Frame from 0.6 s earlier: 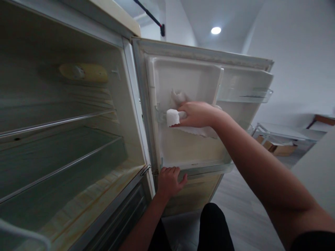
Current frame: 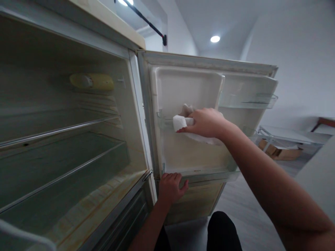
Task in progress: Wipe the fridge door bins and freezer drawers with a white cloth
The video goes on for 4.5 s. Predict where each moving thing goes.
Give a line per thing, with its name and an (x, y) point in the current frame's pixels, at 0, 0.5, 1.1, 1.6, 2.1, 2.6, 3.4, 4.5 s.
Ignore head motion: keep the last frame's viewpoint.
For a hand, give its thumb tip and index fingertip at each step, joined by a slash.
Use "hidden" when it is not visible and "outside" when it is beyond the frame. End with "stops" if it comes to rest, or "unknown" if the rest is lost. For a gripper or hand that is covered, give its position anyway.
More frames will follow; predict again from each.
white cloth: (188, 123) (186, 111) (184, 98) (172, 99) (179, 97) (169, 131) (196, 136) (191, 125)
fridge door with clear bins: (205, 117) (205, 120) (204, 119) (202, 121) (198, 120) (196, 117) (202, 117) (203, 115)

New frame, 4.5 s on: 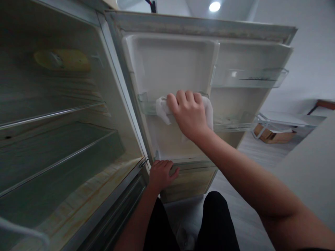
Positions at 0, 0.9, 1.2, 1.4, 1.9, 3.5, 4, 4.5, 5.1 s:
white cloth: (183, 109) (189, 112) (190, 112) (191, 111) (191, 111) hidden (247, 79) (232, 82) (228, 82)
fridge door with clear bins: (198, 100) (198, 102) (199, 102) (198, 103) (197, 102) (185, 108) (185, 108) (185, 107) (182, 105)
left hand: (178, 168)/(172, 170) (178, 183)/(175, 169) (179, 187)/(178, 166) (179, 186)/(178, 166) (179, 184)/(178, 166) (174, 175)/(173, 168) stops
right hand: (174, 106)/(172, 102) (176, 107)/(174, 109) stops

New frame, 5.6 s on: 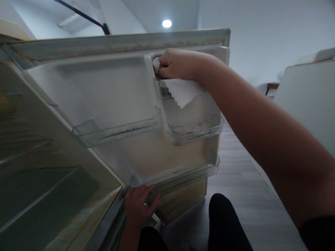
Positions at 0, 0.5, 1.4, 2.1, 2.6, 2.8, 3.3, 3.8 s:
white cloth: (180, 89) (208, 86) (204, 86) (183, 91) (205, 88) (206, 88) (202, 92) hidden
right hand: (161, 73)/(161, 75) (187, 75)/(196, 67) (185, 82)/(189, 79) (167, 84)/(165, 90) (178, 80)/(190, 86) (174, 81)/(184, 87) (168, 78)/(182, 87) unknown

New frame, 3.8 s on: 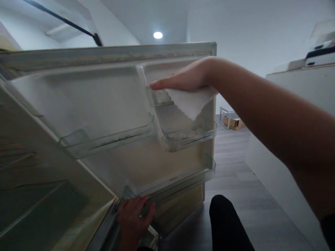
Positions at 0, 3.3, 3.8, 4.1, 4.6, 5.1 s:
white cloth: hidden (193, 90) (186, 100) (160, 51) (162, 97) (171, 93)
fridge door with clear bins: (144, 128) (149, 127) (151, 126) (151, 125) (154, 123) (153, 119)
left hand: (151, 201)/(149, 198) (150, 201)/(149, 198) (150, 201)/(149, 200) (150, 202)/(149, 200) (152, 200)/(151, 198) (155, 195)/(153, 195)

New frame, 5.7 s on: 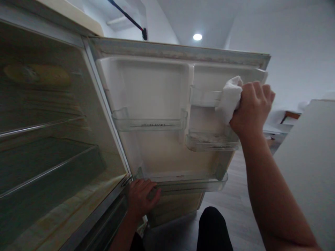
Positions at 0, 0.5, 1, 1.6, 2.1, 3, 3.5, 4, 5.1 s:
white cloth: (231, 98) (220, 99) (204, 127) (212, 126) (197, 128) (207, 128) (200, 132) (230, 129) (197, 132)
right hand: (231, 97)/(233, 92) (214, 110)/(209, 92) (208, 141)/(197, 129) (218, 134)/(212, 122) (197, 134)/(192, 130) (208, 133)/(204, 132) (204, 138)/(199, 138) (249, 139)/(233, 129) (195, 141)/(190, 137)

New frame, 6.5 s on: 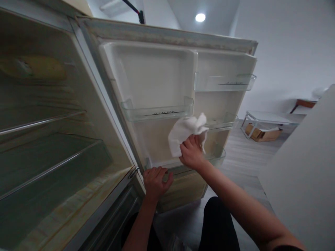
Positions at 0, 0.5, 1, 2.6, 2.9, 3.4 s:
white cloth: (186, 132) (154, 133) (168, 135) hidden (181, 159) (158, 151)
left hand: (170, 172)/(168, 173) (167, 175)/(166, 177) (166, 175)/(165, 177) (163, 178)/(162, 180) (162, 180)/(161, 182) (165, 176)/(164, 178)
right hand: (178, 153)/(175, 146) (151, 143)/(146, 136) (162, 150)/(160, 142) unknown

